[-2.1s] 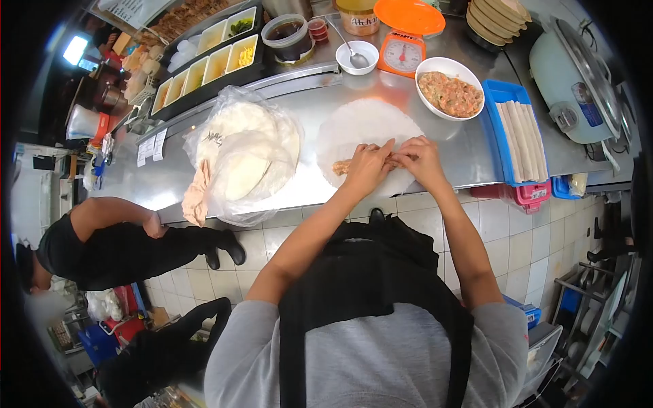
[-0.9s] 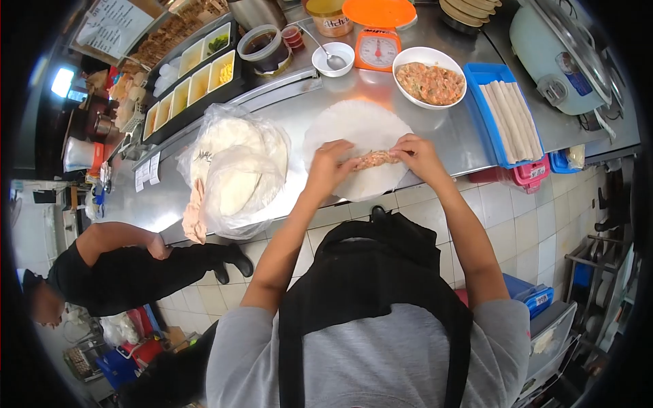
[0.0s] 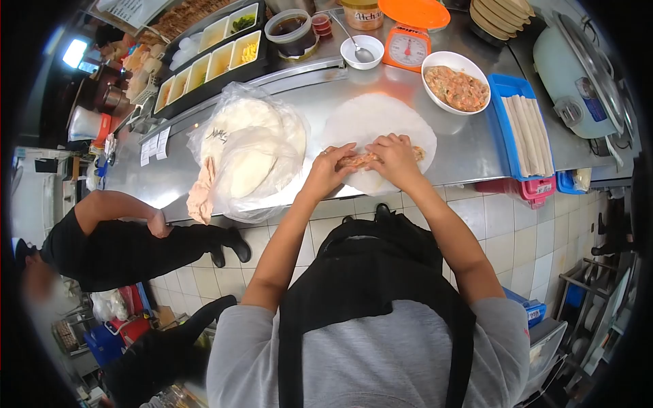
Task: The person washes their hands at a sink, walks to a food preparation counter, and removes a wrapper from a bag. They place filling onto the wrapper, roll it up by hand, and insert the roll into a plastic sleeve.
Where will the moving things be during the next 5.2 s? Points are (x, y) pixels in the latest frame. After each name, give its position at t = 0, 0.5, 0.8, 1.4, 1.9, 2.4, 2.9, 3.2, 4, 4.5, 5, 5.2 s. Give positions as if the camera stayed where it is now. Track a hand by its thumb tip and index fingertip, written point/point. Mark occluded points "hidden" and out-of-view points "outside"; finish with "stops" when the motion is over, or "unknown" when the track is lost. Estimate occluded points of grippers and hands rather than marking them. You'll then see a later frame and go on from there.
left hand: (354, 171)/(354, 145) (352, 169)/(352, 153) (360, 171)/(359, 149) (393, 165)/(395, 142) (398, 153)/(393, 124) (363, 143)/(368, 131) (381, 170)/(386, 153) (364, 197)/(374, 188) (358, 147)/(362, 142) (350, 146)/(355, 140) (352, 149)/(357, 144) (372, 145)/(377, 143)
right hand: (369, 167)/(370, 154) (366, 159)/(367, 156) (377, 156)/(376, 155) (409, 163)/(409, 145) (405, 150)/(404, 136) (406, 128)/(412, 120) (404, 166)/(395, 157) (412, 179)/(404, 175) (363, 166)/(370, 148) (355, 169)/(359, 149) (369, 162)/(371, 146) (389, 161)/(389, 149)

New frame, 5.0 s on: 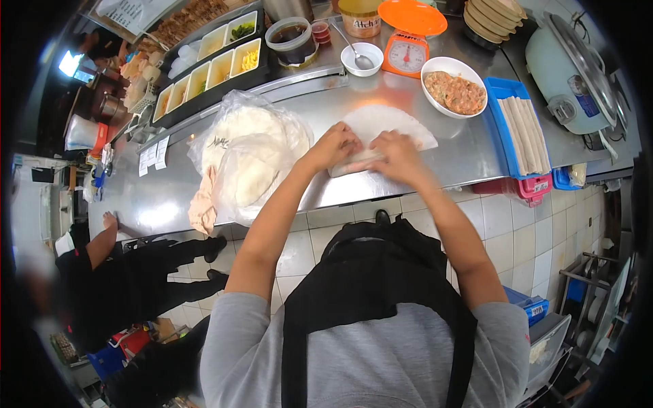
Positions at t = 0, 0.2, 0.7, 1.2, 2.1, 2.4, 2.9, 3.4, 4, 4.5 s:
white spring roll wrapper with meat filling: (380, 141) (384, 146) (389, 146) (395, 146) (382, 140) (382, 140) (380, 143) (385, 148) (381, 141) (379, 134)
left hand: (356, 155)/(361, 150) (375, 151)/(381, 148) (383, 154)/(382, 150) (398, 149)/(396, 147) (360, 155)/(357, 152) (357, 159)/(356, 155) (367, 190)/(369, 158) (354, 174)/(356, 156) (378, 161)/(379, 154) (369, 156)/(369, 149)
right hand: (374, 168)/(375, 151) (393, 166)/(392, 154) (407, 164)/(403, 152) (416, 161)/(409, 149) (375, 174)/(369, 161) (369, 173)/(366, 160) (382, 172)/(390, 155) (413, 158)/(417, 146) (401, 149)/(396, 142) (390, 150)/(389, 149)

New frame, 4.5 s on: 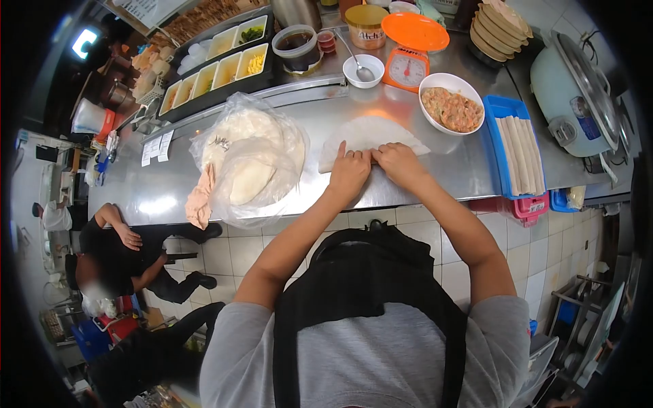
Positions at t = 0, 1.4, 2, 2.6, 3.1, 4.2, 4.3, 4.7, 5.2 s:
white spring roll wrapper with meat filling: (372, 146) (362, 146) (354, 149) (359, 146) (363, 143) stops
left hand: (360, 167)/(361, 159) (360, 175)/(345, 152) (358, 175)/(344, 152) (358, 174)/(344, 151) (358, 174)/(344, 151) (357, 174)/(344, 150) (357, 174)/(343, 150) (358, 175)/(345, 151) (355, 160)/(358, 145)
right hand: (381, 162)/(380, 161) (344, 138)/(340, 129) (337, 142)/(329, 135) (356, 126)/(365, 112) (350, 91)/(363, 84) (348, 83)/(361, 73) (353, 83)/(364, 72) (377, 133)/(402, 128) (384, 154)/(369, 127)

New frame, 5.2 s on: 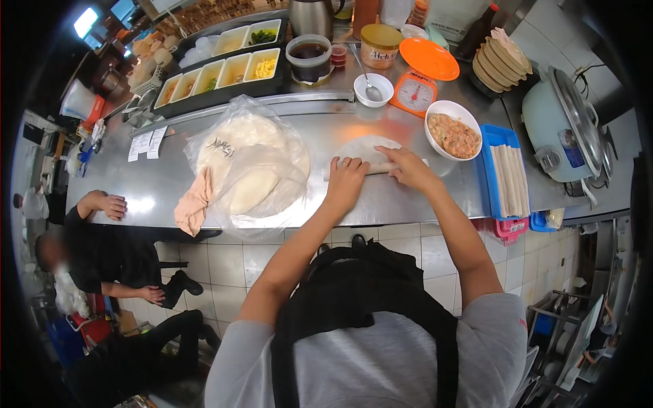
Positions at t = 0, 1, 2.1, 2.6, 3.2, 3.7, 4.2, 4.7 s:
white spring roll wrapper with meat filling: (374, 163) (376, 166) (377, 153) (377, 142) (390, 170) (366, 147) (372, 174) (365, 146)
left hand: (361, 177)/(366, 163) (358, 176)/(361, 172) (359, 156)/(364, 151) (367, 149)/(369, 132) (372, 172)/(377, 168) (391, 150)/(387, 142) (403, 182)/(399, 176) (390, 147)/(382, 151)
right hand: (390, 174)/(379, 147) (390, 179)/(374, 154) (392, 157)/(376, 131) (386, 145)/(375, 122) (405, 158)/(383, 131) (383, 149)/(378, 89) (399, 157)/(391, 134) (385, 139)/(385, 131)

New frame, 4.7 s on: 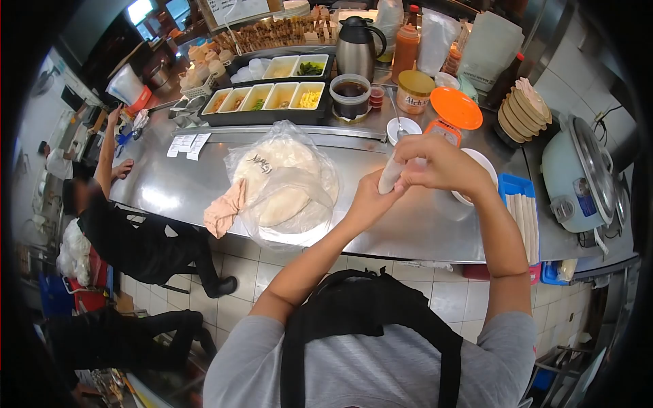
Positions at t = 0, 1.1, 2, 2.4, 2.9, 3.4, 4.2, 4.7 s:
white spring roll wrapper with meat filling: (388, 181) (378, 171) (390, 192) (387, 199) (386, 206) (388, 205) (385, 206) (392, 189)
left hand: (409, 184)/(402, 187) (390, 173)/(386, 171) (408, 208)/(401, 209) (407, 217)/(399, 213) (408, 223)/(399, 216) (408, 224)/(398, 222) (405, 223)/(396, 222) (399, 191)/(392, 185)
right hand: (404, 175)/(405, 169) (387, 157)/(389, 150) (410, 195)/(402, 173) (404, 204)/(402, 178) (401, 209)/(410, 185) (410, 212)/(420, 189) (406, 213)/(410, 196) (402, 176)/(405, 175)

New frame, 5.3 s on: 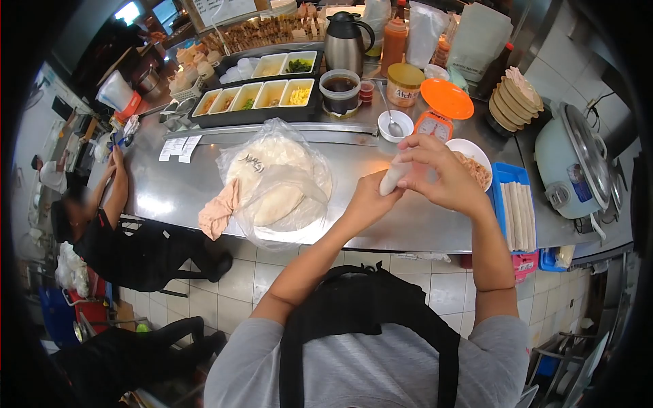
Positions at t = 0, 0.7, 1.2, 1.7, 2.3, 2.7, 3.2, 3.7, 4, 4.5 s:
white spring roll wrapper with meat filling: (390, 181) (361, 187) (358, 180) (380, 204) (401, 178) (401, 177) (408, 189) (408, 194) (393, 184) (393, 184)
left hand: (406, 187)/(401, 189) (384, 188)/(379, 193) (379, 181)/(375, 188) (401, 207)/(395, 212) (410, 184)/(397, 170) (420, 186)/(413, 180) (420, 200)/(420, 186) (430, 210)/(422, 201) (413, 189)/(405, 173) (412, 194)/(405, 177)
right hand: (404, 182)/(403, 167) (394, 139)/(396, 132) (396, 118)/(397, 120) (402, 186)/(409, 178) (416, 179)/(423, 167) (424, 192)/(435, 182) (414, 196)/(416, 182) (421, 195)/(422, 183) (411, 191)/(414, 178) (402, 192)/(403, 182)

